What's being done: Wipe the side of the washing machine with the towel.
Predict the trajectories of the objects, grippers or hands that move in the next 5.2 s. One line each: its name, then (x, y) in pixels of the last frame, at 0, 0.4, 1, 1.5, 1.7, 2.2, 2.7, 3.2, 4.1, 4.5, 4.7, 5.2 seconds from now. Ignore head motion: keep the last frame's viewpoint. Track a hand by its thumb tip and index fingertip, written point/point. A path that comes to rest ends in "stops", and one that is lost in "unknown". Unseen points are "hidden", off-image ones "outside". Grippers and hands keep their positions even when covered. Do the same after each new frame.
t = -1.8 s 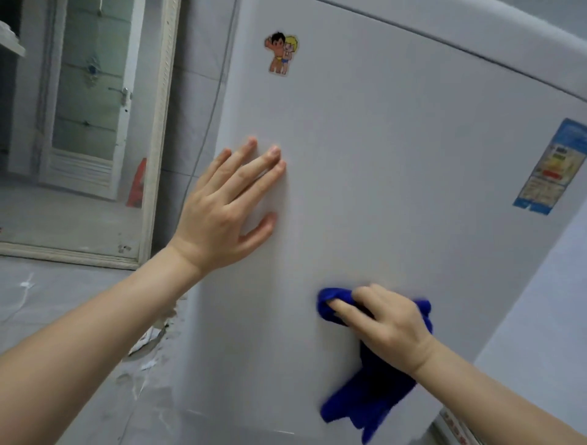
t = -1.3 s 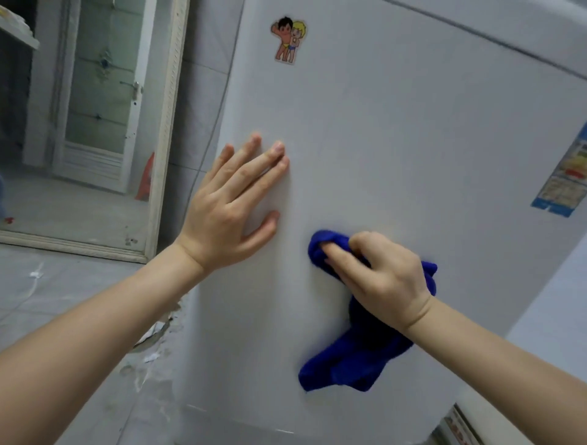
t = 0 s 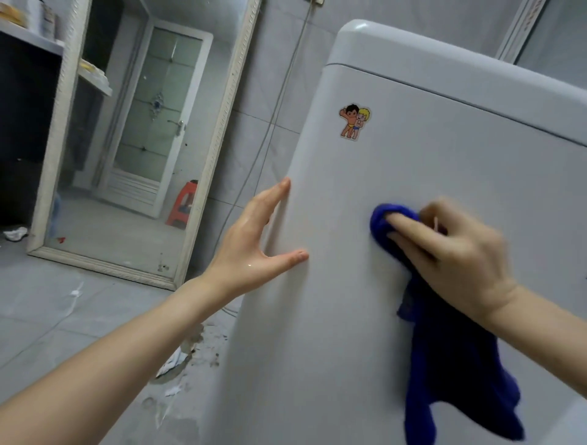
blue towel: (442, 330) (391, 339) (348, 333) (306, 304) (305, 321) (279, 365) (262, 302) (217, 442) outside outside outside outside
left hand: (304, 253)/(287, 180) (304, 255)/(280, 186) (303, 254)/(281, 185) (269, 223)/(280, 192) (269, 223)/(280, 191) (267, 254)/(271, 220) (249, 283)/(262, 237) (226, 347)/(236, 311) (217, 397)/(222, 349) (221, 398)/(224, 348) (222, 402)/(223, 350) (221, 404)/(221, 356)
right hand: (402, 224)/(396, 212) (353, 236)/(349, 229) (343, 231)/(344, 214) (321, 200)/(327, 183) (307, 217)/(311, 203) (292, 267)/(296, 253) (294, 201)/(301, 185) (248, 373)/(251, 364) (244, 388)/(251, 378) (245, 391)/(251, 382) (235, 443)/(242, 430) outside/(246, 440)

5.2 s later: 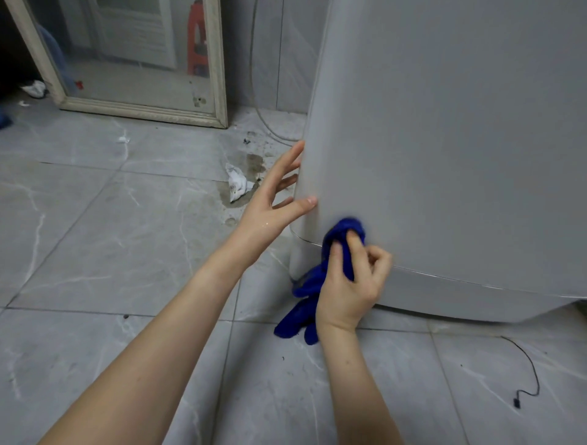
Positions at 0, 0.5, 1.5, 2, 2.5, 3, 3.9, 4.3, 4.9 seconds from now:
blue towel: (314, 283) (311, 290) (320, 275) (319, 284) (311, 285) (329, 286) (296, 273) (346, 299) (305, 260)
left hand: (313, 196)/(300, 145) (314, 197)/(300, 143) (314, 197)/(300, 142) (313, 197)/(298, 143) (307, 212)/(296, 164) (306, 212)/(295, 162) (306, 212)/(296, 163) (306, 212)/(295, 164) (297, 207)/(295, 166)
right hand: (337, 244)/(346, 231) (338, 254)/(344, 251) (344, 232)/(382, 224) (338, 262)/(356, 264) (331, 254)/(344, 259) (364, 245)/(382, 246) (314, 243)/(329, 243) (382, 259)/(402, 263) (332, 213)/(349, 217)

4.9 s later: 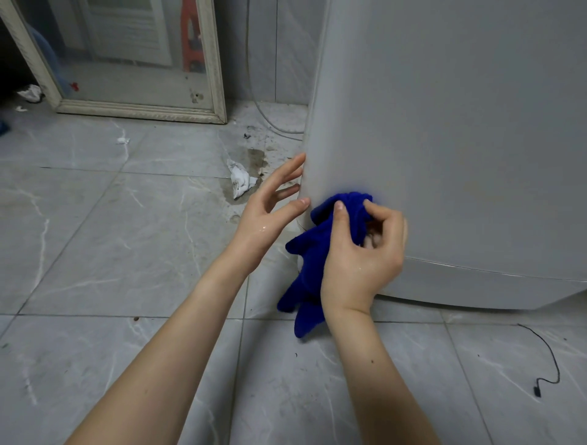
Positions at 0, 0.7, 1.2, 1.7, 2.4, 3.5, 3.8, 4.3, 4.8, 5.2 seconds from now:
blue towel: (316, 255) (332, 283) (339, 291) (445, 322) (520, 331) (515, 330) (501, 330) (497, 327) (491, 326) (470, 323)
left hand: (305, 201)/(301, 158) (337, 226)/(303, 163) (359, 237)/(331, 175) (368, 236)/(328, 174) (412, 239)/(413, 197) (413, 243)/(418, 197) (413, 243)/(420, 198) (415, 242)/(423, 197) (413, 242)/(422, 196) (411, 241)/(412, 195)
right hand: (342, 206)/(361, 209) (363, 246)/(381, 248) (361, 246)/(377, 250) (515, 277)/(531, 279) outside outside (553, 309)/(570, 302) (533, 314)/(582, 303) (541, 311)/(551, 299) (505, 308)/(523, 306)

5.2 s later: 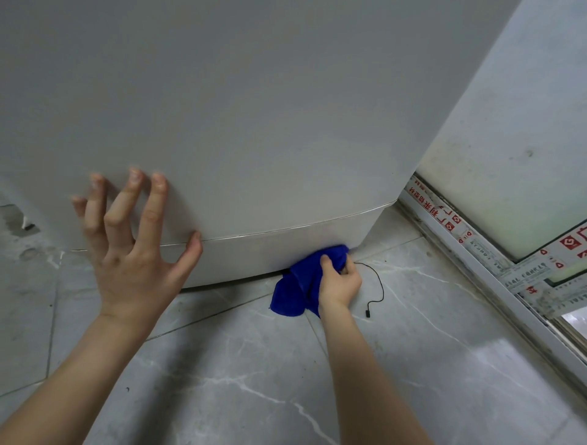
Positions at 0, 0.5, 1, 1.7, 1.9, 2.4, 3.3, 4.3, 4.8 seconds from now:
blue towel: (307, 278) (296, 277) (271, 281) (204, 274) (208, 297) (171, 309) (82, 317) (41, 211) (74, 274)
left hand: (188, 224)/(151, 175) (189, 223)/(153, 175) (190, 224)/(154, 177) (127, 245)/(44, 193) (125, 245)/(47, 192) (85, 246)/(7, 192) (61, 234)/outside (6, 184)/outside (24, 210)/outside
right hand: (328, 254)/(343, 247) (312, 257)/(330, 250) (288, 261)/(306, 257) (224, 254)/(253, 246) (226, 272)/(253, 269) (181, 284)/(213, 280) (96, 281)/(127, 282) (61, 166)/(116, 150) (95, 236)/(126, 227)

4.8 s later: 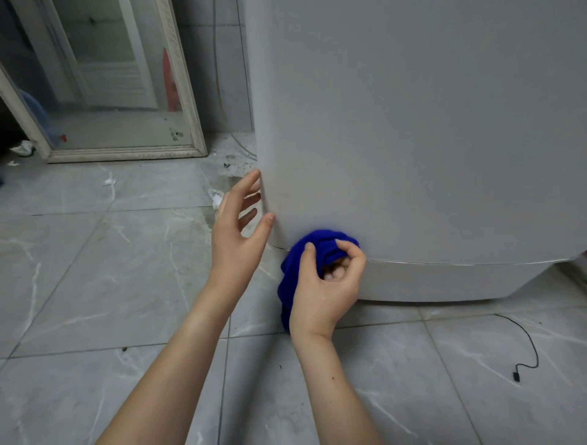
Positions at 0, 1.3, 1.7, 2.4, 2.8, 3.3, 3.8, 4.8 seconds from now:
blue towel: (295, 266) (321, 308) (348, 319) (385, 316) (401, 314) (379, 317) (338, 315) (321, 310)
left hand: (270, 216)/(254, 171) (312, 250)/(266, 196) (329, 250)/(269, 201) (342, 252)/(285, 209) (339, 252)/(282, 211) (340, 251)/(283, 213) (340, 252)/(284, 217) (304, 251)/(281, 215)
right hand: (310, 241)/(335, 239) (351, 282)/(374, 281) (391, 291)/(410, 288) (424, 286)/(446, 283) (452, 284)/(475, 281) (403, 293)/(419, 290) (357, 294)/(372, 286) (289, 274)/(287, 279)

